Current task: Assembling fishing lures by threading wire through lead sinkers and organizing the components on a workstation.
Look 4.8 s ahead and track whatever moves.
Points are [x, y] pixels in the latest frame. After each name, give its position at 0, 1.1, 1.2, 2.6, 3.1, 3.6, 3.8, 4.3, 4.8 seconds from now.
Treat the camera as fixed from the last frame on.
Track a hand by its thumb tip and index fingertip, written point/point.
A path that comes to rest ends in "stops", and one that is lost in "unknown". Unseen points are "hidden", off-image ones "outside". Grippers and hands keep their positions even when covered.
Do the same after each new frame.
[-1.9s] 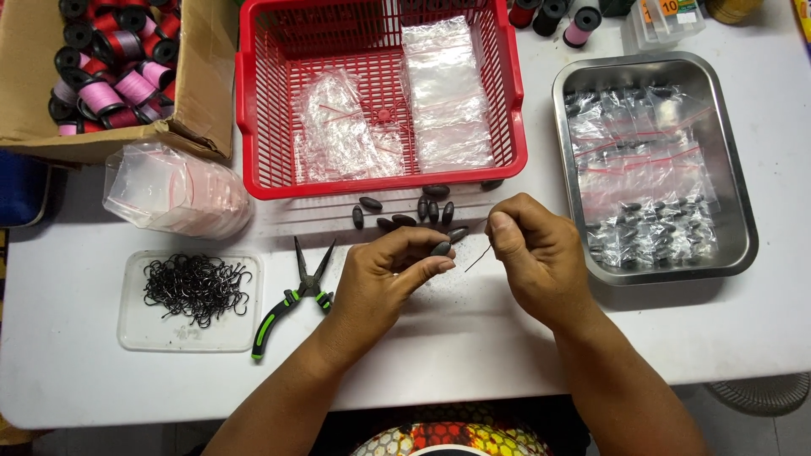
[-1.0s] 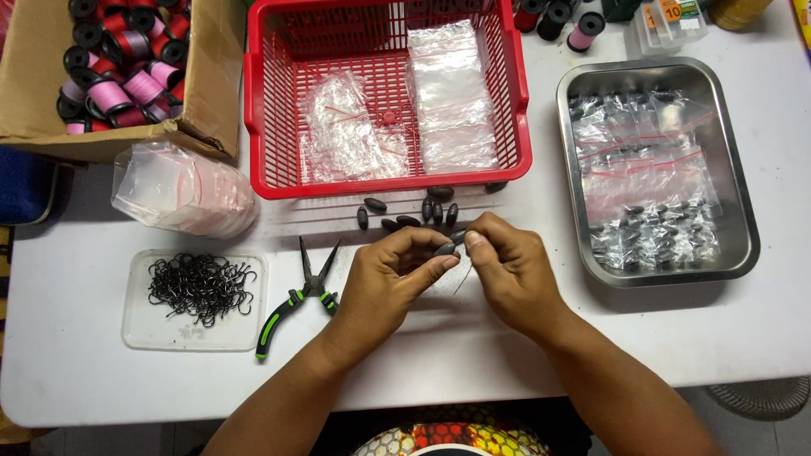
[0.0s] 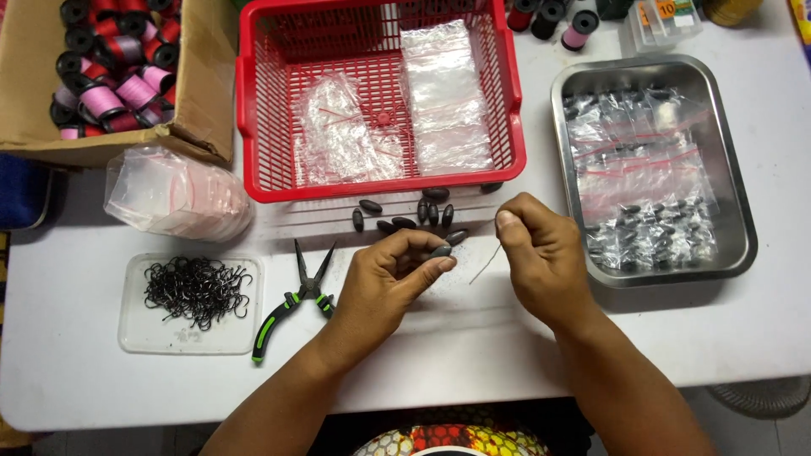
dark oval lead sinker: [441, 252] [443, 254] [444, 252] [444, 257] [447, 257] [450, 258] [446, 259] [449, 258] [453, 264]
thin bent metal wire: [497, 251] [485, 262] [470, 276] [496, 257] [485, 268] [468, 286] [460, 289] [483, 261] [503, 263]
left hand: [449, 259]/[448, 246] [450, 260]/[455, 250] [451, 259]/[457, 248] [448, 262]/[455, 253] [446, 261]/[456, 252] [442, 258]/[457, 256] [442, 258]/[457, 256] [443, 258]/[458, 257] [449, 262]/[463, 263]
right hand: [504, 213]/[498, 244] [490, 226]/[484, 255] [473, 237]/[472, 265] [504, 225]/[495, 252] [491, 234]/[485, 263] [473, 247]/[469, 274] [466, 249]/[460, 278] [489, 237]/[485, 268] [511, 233]/[502, 262]

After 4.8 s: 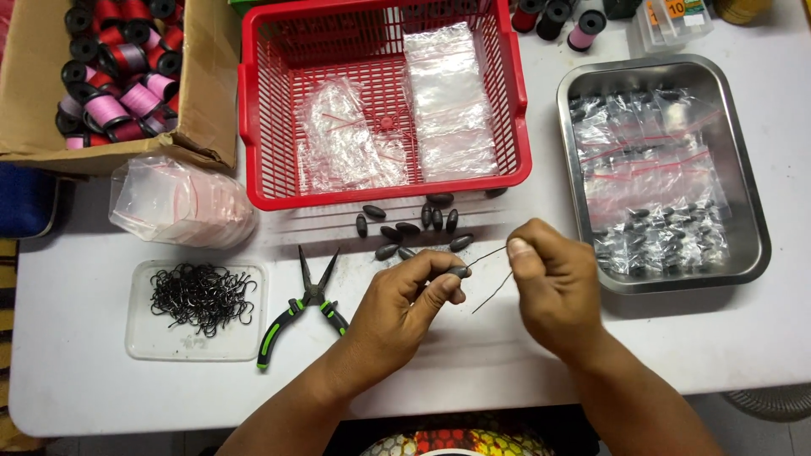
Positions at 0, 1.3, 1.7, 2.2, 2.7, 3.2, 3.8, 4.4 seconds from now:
dark oval lead sinker: [457, 272] [456, 294] [463, 306] [463, 311] [468, 316] [469, 308] [465, 278] [440, 220]
thin bent metal wire: [508, 271] [501, 300] [494, 326] [498, 331] [483, 345] [486, 332] [514, 289] [554, 217]
left hand: [454, 271]/[468, 271] [468, 306]/[464, 292] [471, 319]/[472, 303] [470, 324]/[473, 309] [469, 324]/[480, 317] [462, 307]/[479, 314] [474, 290]/[472, 277] [443, 219]/[451, 205]
right hand: [517, 241]/[508, 270] [508, 275]/[507, 302] [499, 298]/[496, 325] [503, 300]/[503, 328] [488, 309]/[488, 340] [493, 305]/[493, 333] [522, 265]/[519, 296] [576, 187]/[560, 220]

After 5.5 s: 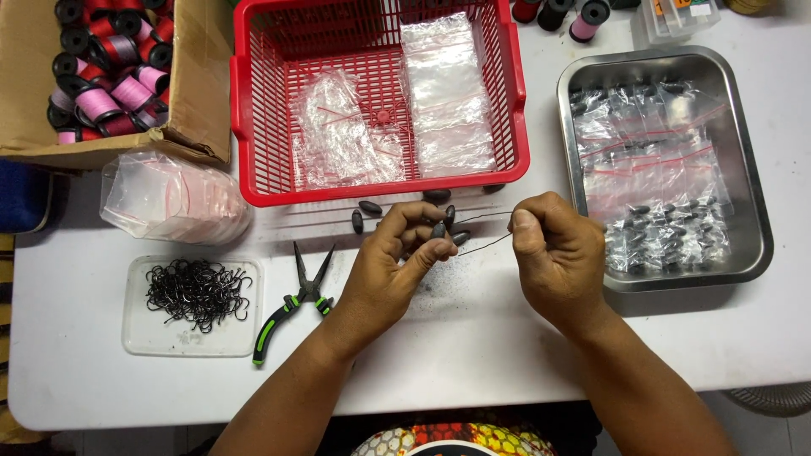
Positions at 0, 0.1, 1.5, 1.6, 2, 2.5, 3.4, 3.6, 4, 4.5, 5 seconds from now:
dark oval lead sinker: [438, 232] [441, 236] [438, 240] [438, 240] [447, 245] [446, 247] [446, 248] [445, 248] [444, 246] stops
thin bent metal wire: [508, 233] [506, 236] [489, 248] [489, 250] [465, 263] [465, 264] [486, 259] [474, 263] [488, 258] [540, 225] [554, 217]
left hand: [444, 240]/[445, 215] [449, 246]/[445, 226] [455, 246]/[445, 230] [454, 246]/[443, 230] [459, 249]/[450, 234] [458, 251]/[453, 233] [458, 251]/[454, 234] [457, 251]/[455, 236] [453, 245]/[454, 230] [444, 241]/[460, 232] [436, 239]/[455, 231]
right hand: [523, 209]/[511, 232] [520, 213]/[509, 236] [497, 220]/[491, 247] [496, 220]/[492, 249] [469, 236]/[469, 263] [470, 241]/[471, 267] [492, 231]/[486, 261] [479, 237]/[473, 265] [493, 230]/[489, 262] [555, 196]/[542, 229] [582, 189]/[562, 220]

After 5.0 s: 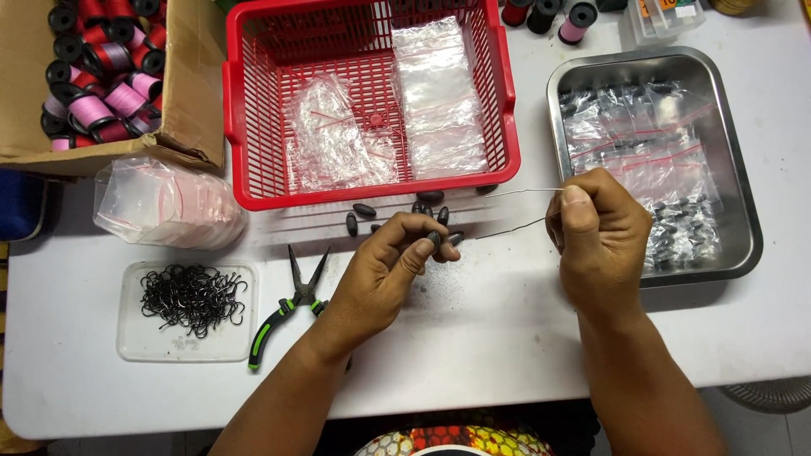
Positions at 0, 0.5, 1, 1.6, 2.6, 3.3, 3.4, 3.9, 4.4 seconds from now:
dark oval lead sinker: [433, 241] [431, 246] [434, 240] [428, 235] [419, 232] [421, 226] [422, 226] [426, 238] [427, 231]
thin bent metal wire: [544, 215] [540, 212] [534, 186] [524, 182] [517, 182] [539, 172] [538, 173] [492, 174] [488, 208]
left hand: [428, 239]/[447, 231] [426, 239]/[447, 223] [438, 247]/[448, 233] [419, 235]/[423, 225] [413, 230]/[429, 209] [424, 240]/[434, 211] [425, 240]/[435, 220] [427, 240]/[440, 225] [418, 234]/[431, 220]
right hand: [570, 188]/[552, 219] [560, 190]/[542, 218] [557, 188]/[533, 207] [553, 183]/[525, 183] [550, 187]/[524, 189] [574, 167]/[578, 165] [564, 164]/[559, 164] [494, 153]/[492, 157] [513, 170]/[507, 155]

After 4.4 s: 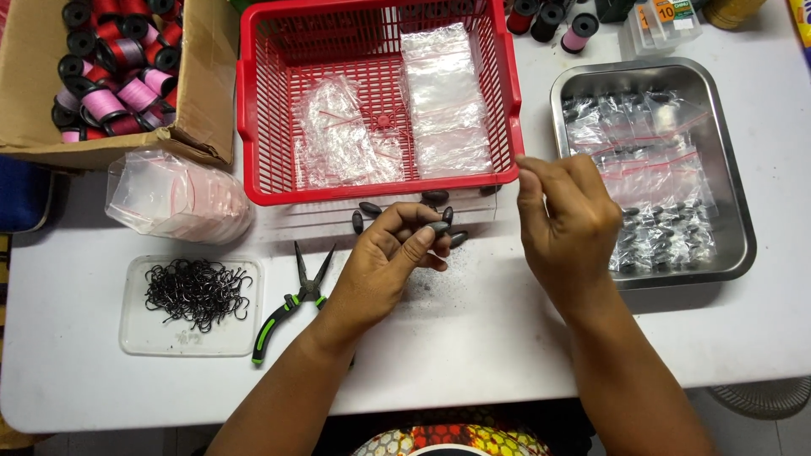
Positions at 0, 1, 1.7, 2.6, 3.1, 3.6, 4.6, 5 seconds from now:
dark oval lead sinker: [436, 228] [512, 203] [494, 214] [430, 228] [427, 226] [426, 226] [435, 234] [437, 236]
dark square of sandpaper: hidden hidden hidden hidden hidden hidden [533, 193] [494, 228]
left hand: [428, 230]/[440, 218] [417, 224]/[417, 219] [446, 240]/[449, 238] [437, 246]/[431, 215] [441, 245]/[433, 206] [439, 247]/[428, 209] [449, 246]/[440, 225] [448, 244]/[440, 226]
right hand: [522, 169]/[515, 155] [516, 203]/[511, 190] [499, 213]/[502, 197] [411, 114]/[413, 70] unknown

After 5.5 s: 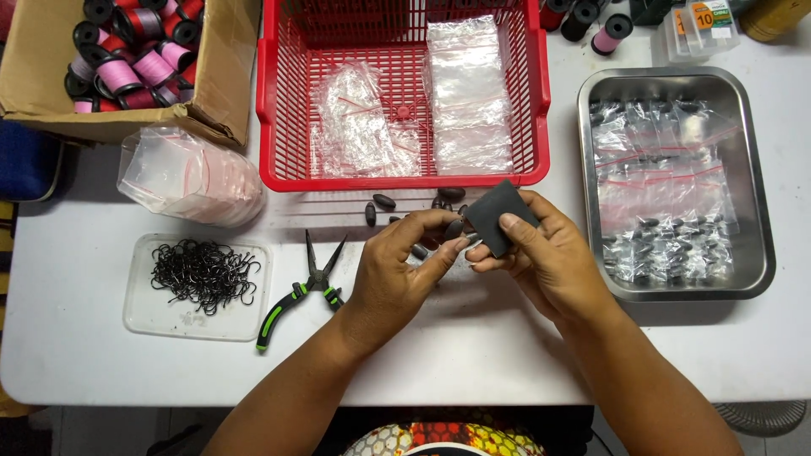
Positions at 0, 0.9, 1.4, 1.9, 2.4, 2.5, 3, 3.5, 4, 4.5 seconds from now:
dark oval lead sinker: [454, 229] [459, 239] [456, 237] [453, 237] [456, 240] [455, 241] [458, 244] [463, 243] [465, 243] hidden
dark square of sandpaper: [501, 217] [505, 210] [473, 229] [466, 234] [469, 245] [467, 235] [470, 234] [477, 235] [482, 233] [468, 251]
left hand: [462, 238]/[459, 218] [473, 247]/[467, 225] [471, 247]/[464, 228] [465, 245]/[461, 227] [467, 246]/[470, 233] [464, 247]/[466, 234] [465, 248]/[474, 232] stops
right hand: [506, 219]/[493, 202] [516, 218]/[506, 188] [480, 245]/[466, 217] [485, 246]/[460, 230] [486, 255]/[463, 242] [490, 246]/[465, 232] [492, 247]/[467, 233] [495, 243]/[472, 232] [498, 239]/[479, 224] [484, 261]/[461, 248]

